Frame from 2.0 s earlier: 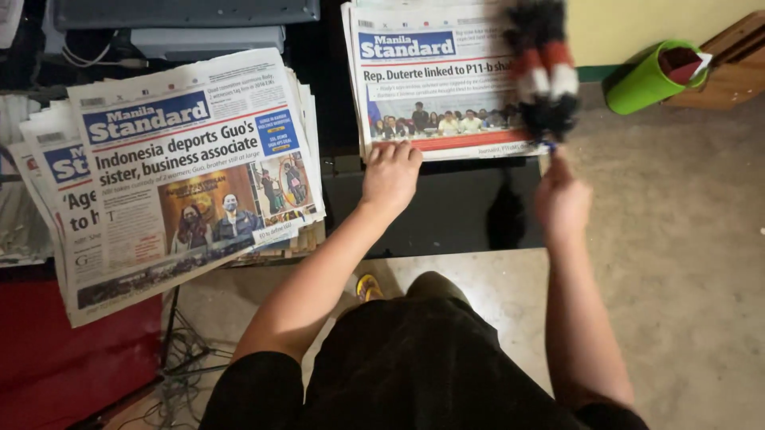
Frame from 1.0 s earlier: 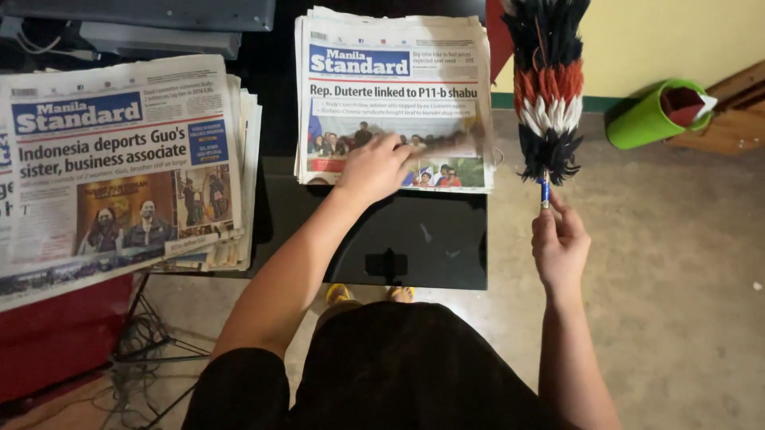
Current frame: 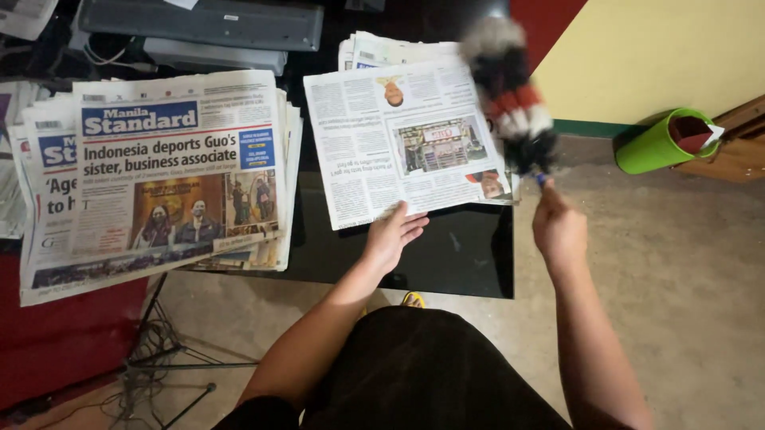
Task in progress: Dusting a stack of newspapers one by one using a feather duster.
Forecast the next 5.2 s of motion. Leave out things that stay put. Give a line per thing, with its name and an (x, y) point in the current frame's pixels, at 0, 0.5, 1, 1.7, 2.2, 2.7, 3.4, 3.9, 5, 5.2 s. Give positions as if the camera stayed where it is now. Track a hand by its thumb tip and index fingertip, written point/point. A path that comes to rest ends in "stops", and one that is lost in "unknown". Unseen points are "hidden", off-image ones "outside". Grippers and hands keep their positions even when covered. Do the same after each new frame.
black, red and white feather duster: (512, 102) (512, 103) (473, 127) (412, 131) (425, 128) (557, 97) (633, 91) (394, 171) (505, 126) (508, 129)
newspaper headlined 'Rep. Duterte linked': (404, 140) (389, 142) (108, 126) (166, 168) (166, 168) (166, 168) (166, 168) (166, 168) hidden hidden
newspaper headlined 'Proud to be Pinoy!': (412, 50) (412, 50) (412, 50) (412, 50) (412, 50) (432, 122) (422, 70) (443, 142) (105, 152) (165, 181)
left hand: (401, 205)/(414, 205) (360, 195)/(366, 183) (176, 217)/(178, 180) (379, 193)/(376, 190) (382, 196)/(375, 185) (434, 188)/(437, 183) (388, 109)/(389, 106) (406, 205)/(412, 208) (192, 230)/(209, 216) (233, 234)/(243, 212)
right hand: (538, 202)/(536, 208) (532, 207)/(533, 194) (512, 226)/(516, 212) (490, 225)/(484, 210) (494, 225)/(488, 204) (566, 213)/(570, 200) (596, 221)/(602, 206) (482, 254)/(476, 244) (538, 228)/(541, 216) (541, 231)/(543, 219)

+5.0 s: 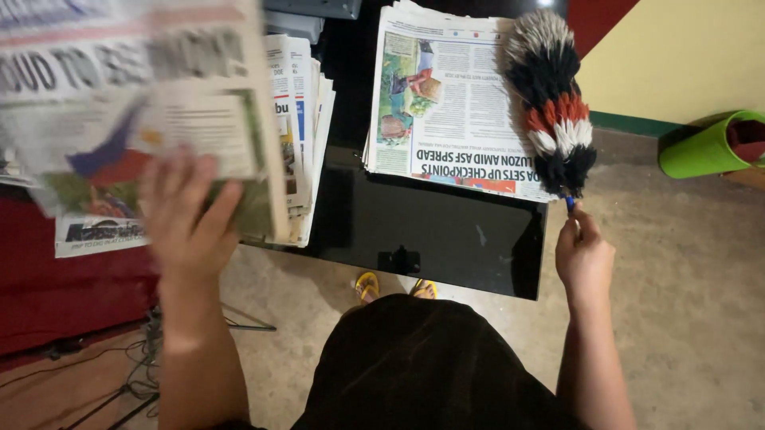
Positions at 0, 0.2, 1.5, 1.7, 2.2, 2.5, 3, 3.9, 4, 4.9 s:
black, red and white feather duster: (551, 110) (553, 114) (582, 100) (623, 98) (718, 100) (665, 84) (544, 98) (533, 104) (535, 104) (493, 95)
newspaper headlined 'Proud to be Pinoy!': (137, 102) (193, 138) (188, 140) (188, 140) (188, 140) (188, 140) (188, 140) (188, 140) (188, 140) hidden
newspaper headlined 'DA sets up checkpoints': (460, 105) (460, 105) (460, 105) (471, 101) (460, 63) (463, 87) (459, 128) (153, 80) (176, 121) (173, 147)
left hand: (221, 191)/(240, 179) (258, 199)/(269, 178) (473, 181)/(452, 165) (495, 191)/(504, 151) (447, 99)/(447, 98) (411, 156)/(413, 148) (424, 185)/(441, 192) (202, 122)/(192, 118) (174, 150)/(134, 112) (410, 184)/(403, 172)
right hand: (573, 223)/(577, 210) (576, 226)/(579, 213) (589, 212)/(594, 200) (604, 221)/(607, 207) (645, 234)/(650, 216) (612, 227)/(621, 209) (581, 207)/(577, 191) (558, 215)/(561, 201) (562, 216)/(566, 201) (539, 207)/(534, 186)

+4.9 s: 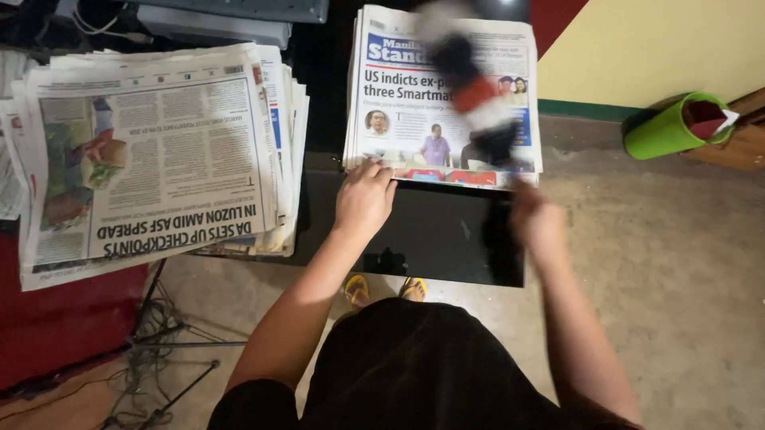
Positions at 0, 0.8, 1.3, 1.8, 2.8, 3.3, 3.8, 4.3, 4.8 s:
black, red and white feather duster: (473, 93) (589, 77) (691, 67) (396, 156) (513, 98) (505, 104) (445, 107) (456, 111) (612, 93)
newspaper headlined 'US indicts ex-poll chief': (445, 98) (450, 106) (470, 47) (454, 126) (261, 81) (171, 151) (174, 144) stops
left hand: (396, 184)/(389, 173) (476, 185)/(475, 149) (436, 126)/(440, 117) (437, 199)/(441, 193) (229, 84)/(237, 91) (214, 215)/(235, 191) (413, 189)/(412, 169) (425, 202)/(409, 162) (441, 167)/(447, 156)
right hand: (524, 202)/(518, 181) (587, 195)/(594, 183) (627, 206)/(636, 189) (495, 242)/(492, 235) (543, 204)/(548, 190) (539, 213)/(543, 197) (509, 209)/(505, 188) (516, 222)/(514, 205) (607, 213)/(613, 200)

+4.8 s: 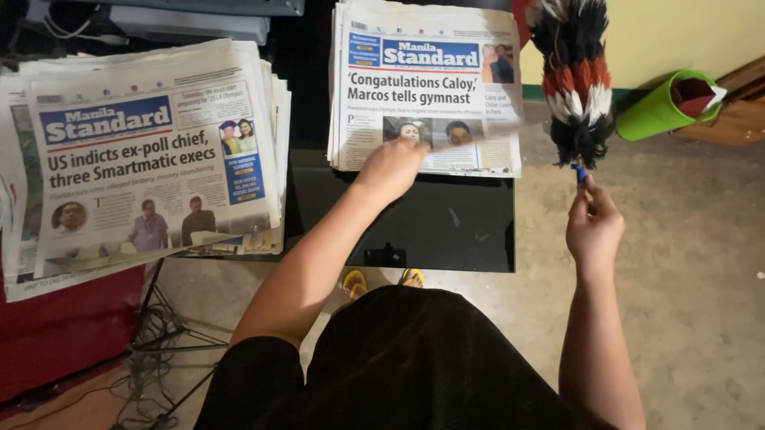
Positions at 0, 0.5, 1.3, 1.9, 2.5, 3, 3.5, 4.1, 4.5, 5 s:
black, red and white feather duster: (575, 78) (604, 55) (532, 76) (462, 95) (377, 113) (398, 102) (558, 87) (595, 79) (464, 87) (425, 106)
newspaper headlined 'Congratulations Caloy': (428, 86) (400, 54) (406, 110) (85, 138) (133, 158) stops
newspaper headlined 'Marcos approves pay hike': hidden (415, 97) (415, 97) (415, 97) (415, 97) (415, 97) (418, 95) (389, 46) (424, 119) (423, 112)
left hand: (418, 163)/(423, 152) (382, 108)/(395, 110) (357, 138)/(369, 131) (193, 184)/(192, 151) (371, 180)/(367, 164) (407, 177)/(398, 161) (420, 172)/(417, 150) (395, 100)/(396, 97) (398, 180)/(408, 182) (386, 178)/(399, 178)
right hand: (581, 195)/(586, 182) (584, 192)/(590, 172) (556, 181)/(559, 164) (504, 202)/(506, 184) (459, 200)/(450, 181) (473, 197)/(464, 181) (576, 200)/(579, 190) (584, 211)/(585, 198) (508, 223)/(506, 210) (509, 202)/(507, 197)

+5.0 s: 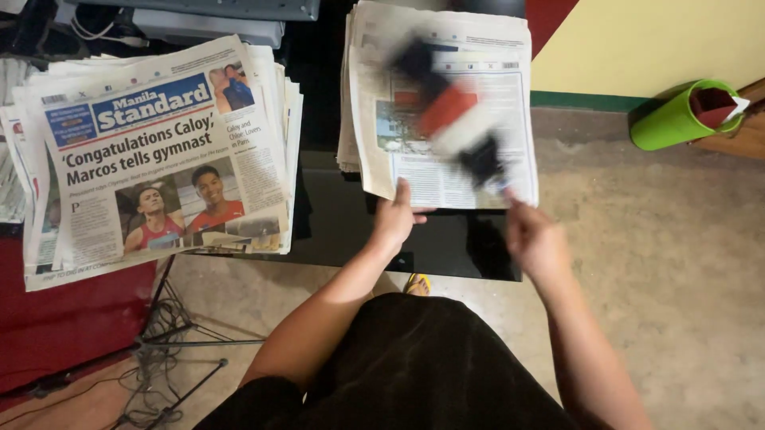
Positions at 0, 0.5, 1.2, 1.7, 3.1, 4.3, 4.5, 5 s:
black, red and white feather duster: (447, 107) (512, 100) (509, 100) (370, 136) (707, 64) (548, 86) (490, 103) (491, 104)
newspaper headlined 'Marcos approves pay hike': (445, 113) (165, 114) (166, 160) (151, 162) (151, 162) (151, 162) (151, 162) hidden
newspaper headlined 'Japan, PH hold first joint naval exercise': (441, 98) (441, 98) (441, 98) (441, 98) (424, 62) (338, 96) (153, 126) (152, 167)
left hand: (404, 180)/(416, 179) (120, 175)/(72, 118) (217, 228)/(222, 200) (401, 202)/(393, 175) (381, 94)/(383, 96) (297, 130)/(298, 120) (174, 169)/(186, 148) (239, 237)/(227, 203)
right hand: (530, 209)/(527, 204) (547, 208)/(547, 190) (542, 211)/(544, 196) (453, 222)/(444, 199) (640, 204)/(652, 180) (566, 203)/(570, 184) (533, 212)/(535, 194) (527, 212)/(531, 195)

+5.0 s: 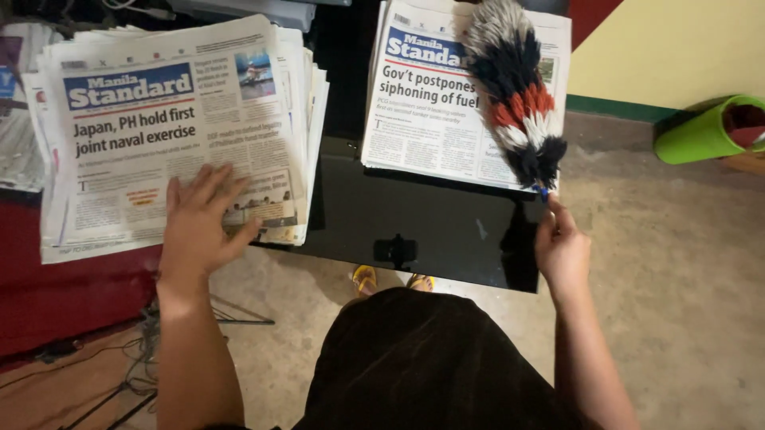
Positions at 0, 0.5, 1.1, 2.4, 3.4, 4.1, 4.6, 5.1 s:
black, red and white feather duster: (519, 102) (523, 85) (605, 87) (692, 80) (526, 102) (510, 106) (436, 94) (525, 83)
newspaper headlined 'Gov't postpones siphoning of fuel': (464, 96) (464, 96) (464, 96) (489, 44) (459, 97) (156, 69) (194, 126) (194, 126)
left hand: (256, 216)/(246, 180) (408, 177)/(402, 156) (419, 182)/(409, 159) (445, 108)/(451, 113) (398, 120)/(399, 113) (234, 161)/(258, 133) (402, 191)/(398, 176) (449, 185)/(449, 165)
right hand: (546, 214)/(550, 198) (551, 198)/(552, 182) (604, 196)/(605, 181) (624, 230)/(635, 209) (557, 215)/(552, 206) (542, 219)/(546, 200) (492, 221)/(484, 190) (540, 223)/(539, 202)

